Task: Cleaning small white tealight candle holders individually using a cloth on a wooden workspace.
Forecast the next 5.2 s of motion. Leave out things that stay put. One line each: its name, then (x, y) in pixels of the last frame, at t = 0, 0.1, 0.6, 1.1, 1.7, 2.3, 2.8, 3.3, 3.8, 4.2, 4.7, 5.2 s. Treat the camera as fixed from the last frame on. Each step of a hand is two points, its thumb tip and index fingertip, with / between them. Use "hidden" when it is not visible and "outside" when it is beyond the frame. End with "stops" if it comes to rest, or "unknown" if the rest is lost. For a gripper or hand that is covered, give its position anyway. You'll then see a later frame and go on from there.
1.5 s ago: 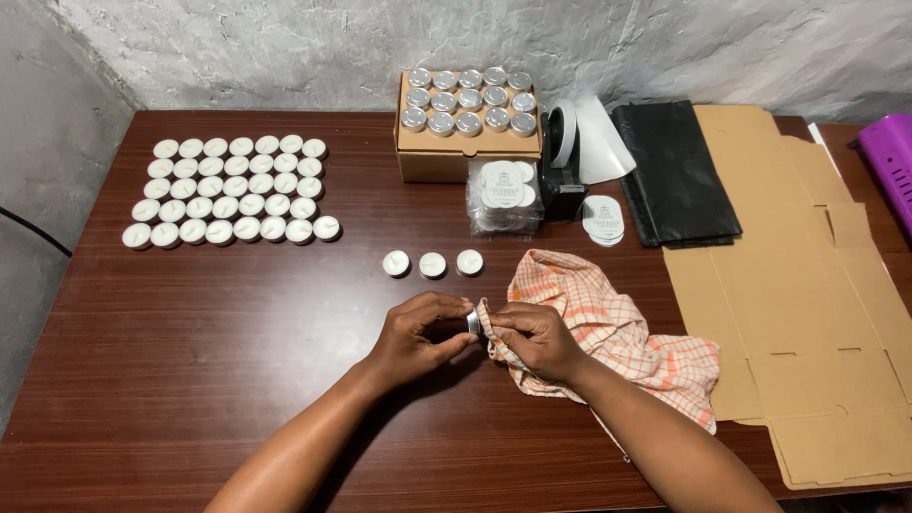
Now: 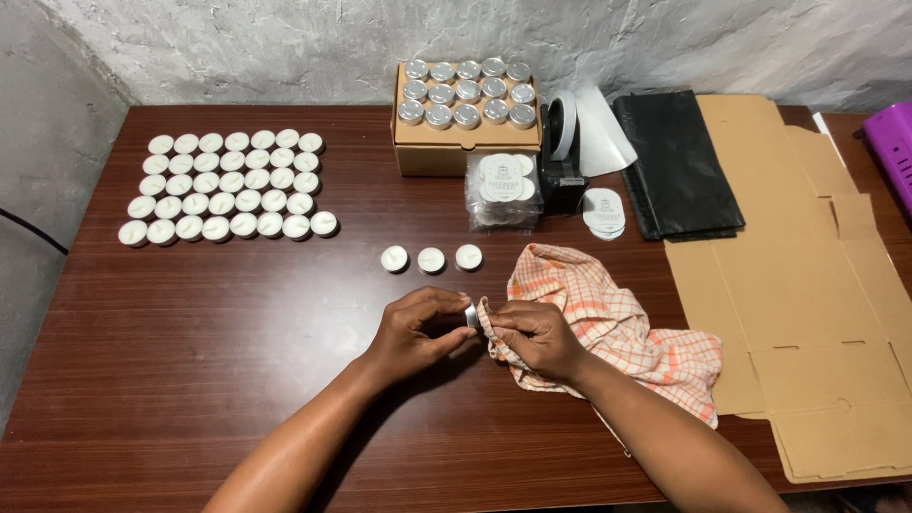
white tealight candle in metal cup: (470, 316) (474, 319) (472, 317) (473, 318) (469, 314) (479, 331) (484, 331) (480, 320) (478, 312) (479, 315) (480, 329) (485, 331)
left hand: (475, 330)/(472, 305) (476, 334)/(475, 309) (474, 331)/(471, 306) (477, 332)/(474, 306) (472, 328)/(469, 301) (480, 349)/(475, 299) (483, 343)/(483, 298) (482, 334)/(479, 303) (483, 324)/(471, 297) (478, 327)/(473, 298) (479, 344)/(482, 307) (481, 345)/(483, 309)

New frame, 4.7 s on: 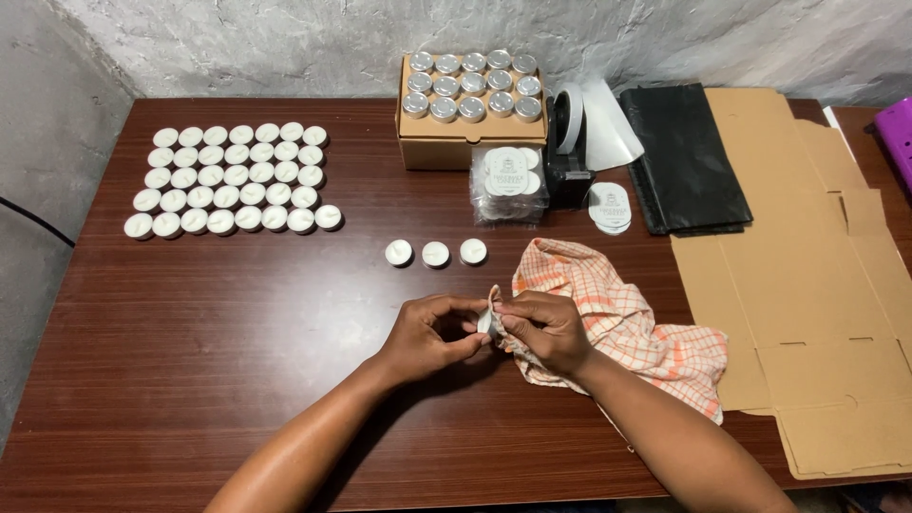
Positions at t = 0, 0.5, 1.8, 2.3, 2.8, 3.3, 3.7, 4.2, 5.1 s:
left hand: (484, 339)/(487, 301) (486, 339)/(488, 303) (486, 328)/(486, 295) (483, 339)/(475, 299) (480, 335)/(487, 303) (479, 326)/(476, 295) (482, 323)/(471, 297) (481, 320)/(474, 295) (486, 343)/(480, 286)

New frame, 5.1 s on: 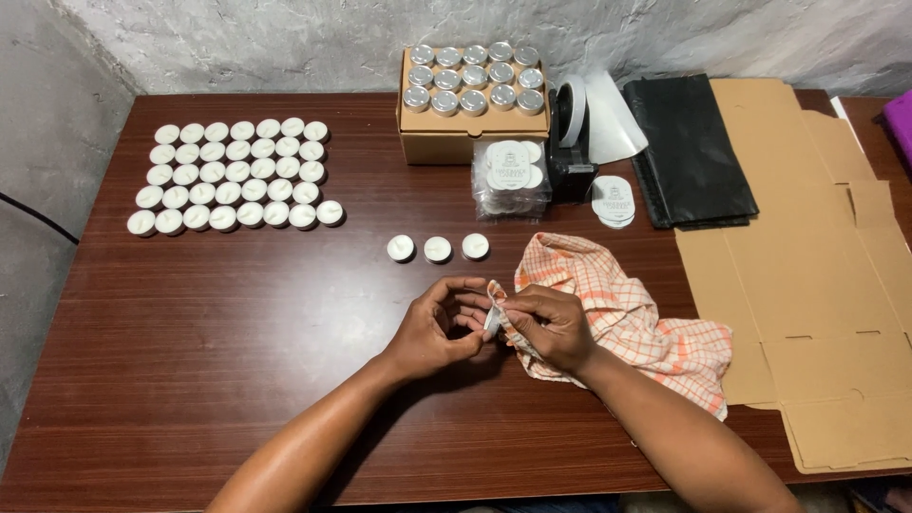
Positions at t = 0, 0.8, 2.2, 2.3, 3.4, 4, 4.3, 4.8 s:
white tealight candle in metal cup: (492, 322) (486, 309) (486, 319) (484, 322) (492, 321) (483, 303) stops
left hand: (489, 338)/(482, 281) (484, 327)/(484, 293) (484, 322)/(487, 296) (483, 324)/(488, 299) (488, 332)/(491, 298) (484, 321)/(480, 289) stops

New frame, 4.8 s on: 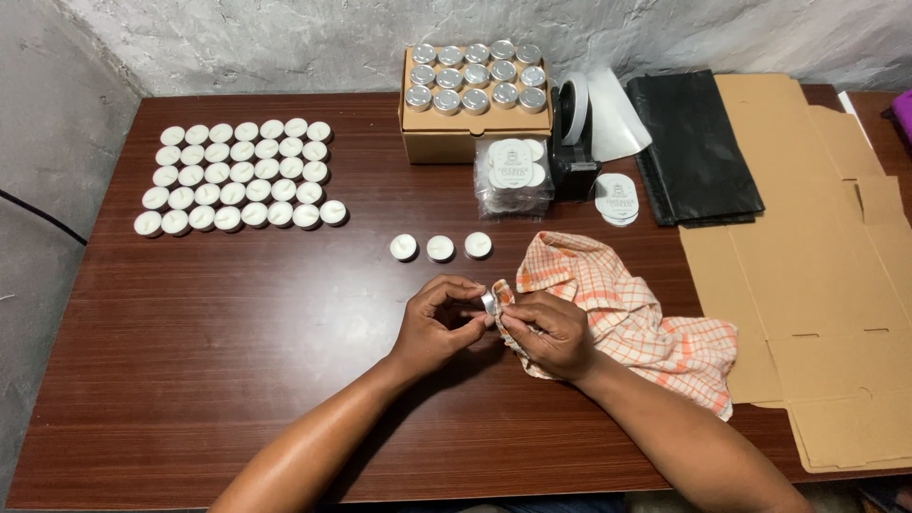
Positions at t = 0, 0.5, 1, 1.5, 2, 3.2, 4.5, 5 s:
white tealight candle in metal cup: (490, 305) (494, 309) (496, 316) (502, 321) (499, 318) (491, 305) (488, 301) (485, 300)
left hand: (489, 316)/(480, 290) (496, 325)/(493, 293) (497, 330)/(494, 293) (496, 335)/(487, 295) (497, 333)/(494, 301) (492, 319)/(484, 287) (488, 316)/(480, 285) (487, 312)/(479, 281)
right hand: (503, 318)/(500, 308) (503, 315)/(502, 307) (506, 311)/(504, 304) (515, 300)/(504, 296) (513, 297)/(501, 296) (505, 313)/(497, 303) (505, 316)/(495, 311) (509, 310)/(499, 300)

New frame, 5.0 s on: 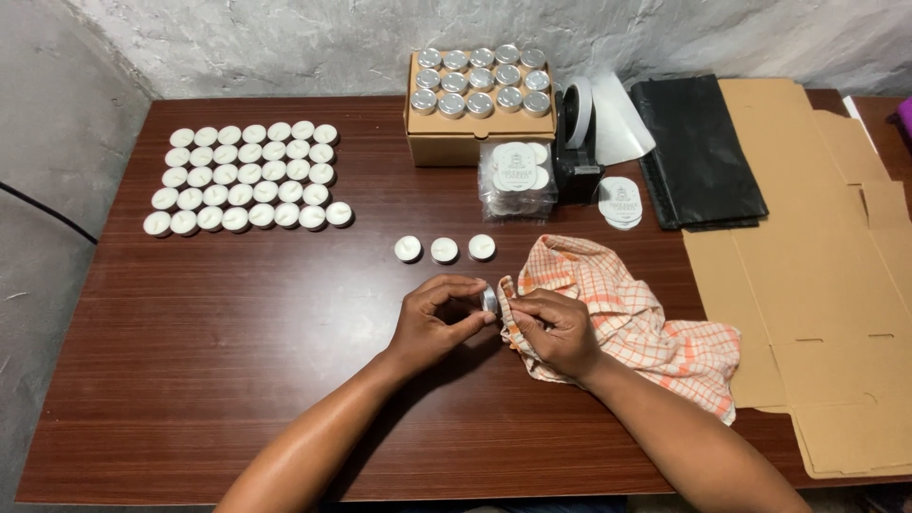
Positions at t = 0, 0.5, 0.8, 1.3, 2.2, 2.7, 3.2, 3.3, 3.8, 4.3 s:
white tealight candle in metal cup: (489, 301) (380, 244) (374, 249) stops
orange and white checked cloth: (620, 321) (619, 319) (626, 320) (632, 324) (627, 340) stops
clear plastic bag: hidden hidden hidden hidden (622, 122) (618, 123) (618, 122) (617, 122) (616, 125) (633, 165)
left hand: (490, 313)/(483, 283) (386, 256)/(375, 224) (381, 263)/(369, 225) (384, 264)/(370, 223) (423, 322)/(414, 321) stops
right hand: (512, 311)/(502, 301) (510, 303)/(507, 294) (520, 299)/(520, 296) (531, 301)/(532, 296) (612, 235)/(615, 243) (636, 157)/(656, 150) (642, 151)/(649, 150) (642, 152)/(649, 151) (638, 155)/(642, 154) (663, 170)/(665, 167)

